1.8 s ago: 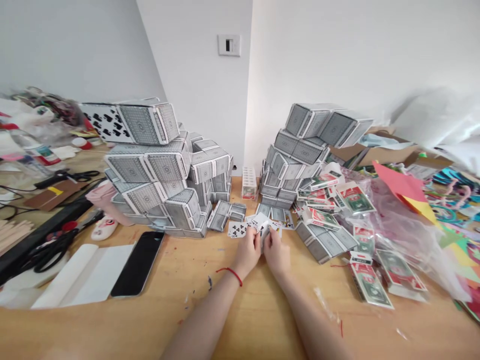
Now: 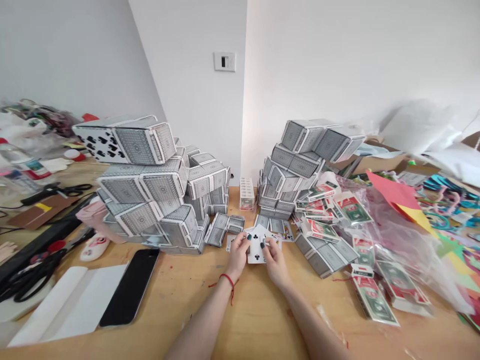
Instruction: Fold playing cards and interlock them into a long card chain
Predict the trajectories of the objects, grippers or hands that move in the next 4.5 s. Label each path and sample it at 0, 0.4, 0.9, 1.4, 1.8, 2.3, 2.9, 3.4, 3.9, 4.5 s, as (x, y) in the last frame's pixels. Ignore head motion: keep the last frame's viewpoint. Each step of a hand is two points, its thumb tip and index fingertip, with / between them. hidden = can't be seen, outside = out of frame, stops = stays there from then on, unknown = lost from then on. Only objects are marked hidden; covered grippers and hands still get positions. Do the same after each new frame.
pair of playing cards with a low club face: (256, 248) (253, 253) (251, 254) (252, 253) (248, 256) (246, 252) (247, 257) (246, 260) stops
left hand: (252, 240)/(252, 242) (258, 243)/(254, 238) (256, 243)/(253, 240) (244, 242)/(251, 243) (241, 247)/(246, 247) (236, 247)/(240, 239) (237, 250)/(242, 243) (238, 248)/(242, 249) (244, 248)/(245, 240) (248, 252)/(249, 244)
right hand: (262, 247)/(260, 244) (256, 252)/(253, 258) (254, 252)/(250, 259) (258, 251)/(254, 255) (254, 255)/(257, 270) (253, 249)/(248, 241) (254, 250)/(251, 245) (255, 251)/(252, 249) (252, 252)/(250, 250) (251, 255)/(249, 256)

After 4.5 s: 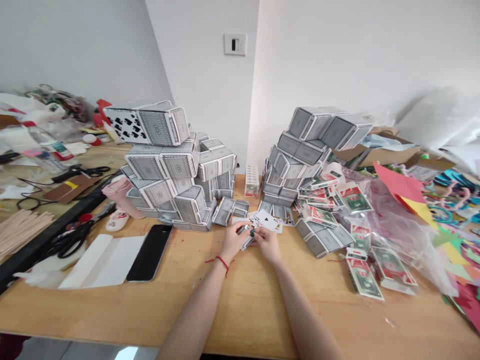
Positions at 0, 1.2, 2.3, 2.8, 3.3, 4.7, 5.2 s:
pair of playing cards with a low club face: (247, 237) (249, 229) (250, 226) (251, 231) (251, 234) (248, 232) (247, 232)
left hand: (250, 231)/(251, 224) (249, 229)/(245, 231) (241, 222)/(245, 221) (244, 228)/(249, 220) (244, 229)/(249, 223) (248, 229)/(249, 227) (244, 225)/(246, 228)

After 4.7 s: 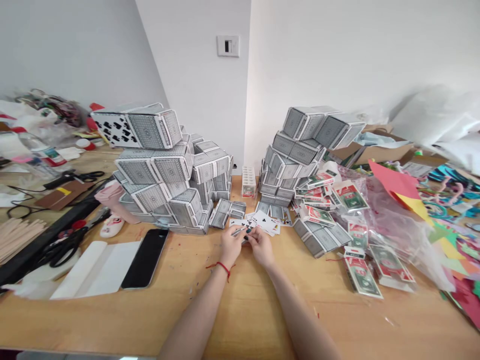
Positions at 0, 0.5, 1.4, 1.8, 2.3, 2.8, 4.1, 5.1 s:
pair of playing cards with a low club face: (245, 234) (244, 234) (246, 235) (247, 239) (246, 237) (251, 238) (250, 239) (252, 244)
left hand: (246, 231)/(246, 229) (241, 227)/(244, 230) (237, 235)/(235, 224) (242, 237)/(249, 229) (232, 236)/(233, 232) (246, 248)/(249, 231) (242, 252)/(250, 230) (250, 250)/(257, 235)
right hand: (247, 236)/(249, 237) (245, 236)/(247, 236) (254, 235)/(254, 233) (254, 237)/(254, 238) (263, 233)/(260, 229) (260, 235)/(259, 232) (253, 237)/(254, 230) (252, 242)/(250, 238)

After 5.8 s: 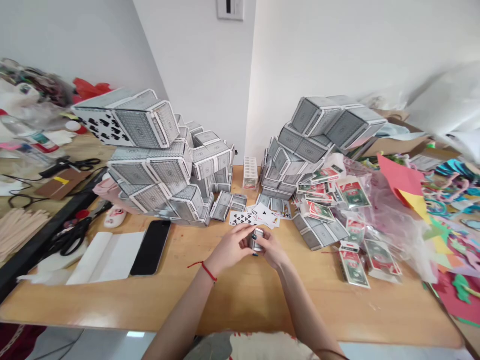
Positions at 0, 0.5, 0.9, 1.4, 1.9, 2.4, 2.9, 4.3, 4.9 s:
pair of playing cards with a low club face: (256, 241) (257, 241) (257, 241) (249, 239) (252, 236) (253, 238) (252, 236) (252, 234) (254, 230)
left hand: (250, 252)/(258, 228) (253, 251)/(258, 229) (253, 254)/(257, 230) (252, 244)/(256, 240) (253, 248)/(251, 223) (253, 250)/(254, 225) (248, 245)/(254, 223) (248, 242)/(253, 222) (249, 233)/(247, 220)
right hand: (255, 239)/(252, 231) (255, 237)/(253, 230) (254, 240)/(258, 221) (249, 255)/(254, 220) (257, 240)/(256, 223) (257, 247)/(254, 225) (255, 242)/(252, 223) (257, 235)/(249, 233) (258, 236)/(258, 237)

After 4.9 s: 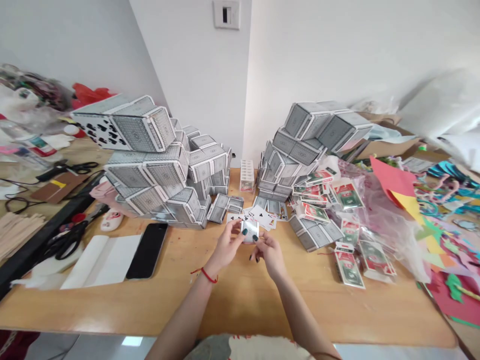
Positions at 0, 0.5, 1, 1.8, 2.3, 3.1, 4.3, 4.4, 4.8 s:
pair of playing cards with a low club face: (250, 231) (243, 241) (271, 209) stops
high clubs playing card: (237, 218) (237, 218) (237, 218) (236, 222) (238, 225) (242, 228) (248, 235) stops
clubs playing card: hidden hidden hidden (262, 220) (266, 224) (266, 237) (256, 245) stops
left hand: (245, 234)/(243, 222) (237, 228)/(242, 244) (238, 239)/(240, 246) (240, 235)/(244, 230) (237, 235)/(242, 231) (236, 237)/(242, 231) (245, 247)/(247, 233) stops
right hand: (254, 237)/(254, 239) (247, 246)/(249, 249) (276, 217)/(277, 212) (265, 226)/(270, 215) (271, 221)/(272, 221) (273, 240)/(269, 235) (259, 243)/(259, 244) stops

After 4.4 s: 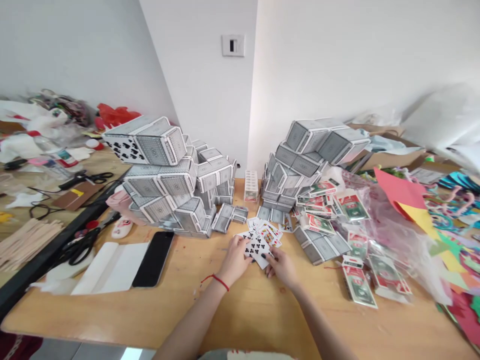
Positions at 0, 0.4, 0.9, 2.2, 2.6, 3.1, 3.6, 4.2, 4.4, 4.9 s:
clubs playing card: (261, 256) (261, 254) (255, 257) (253, 247) stops
left hand: (251, 259)/(252, 244) (251, 261)/(253, 245) (248, 250)/(247, 254) (247, 243)/(245, 243) (249, 245)/(248, 243) (248, 246)/(248, 241) (247, 245)/(248, 241) (248, 246)/(249, 241) stops
right hand: (264, 254)/(265, 256) (264, 253)/(264, 256) (263, 252)/(266, 255) (262, 245)/(260, 244) (266, 247)/(262, 246) stops

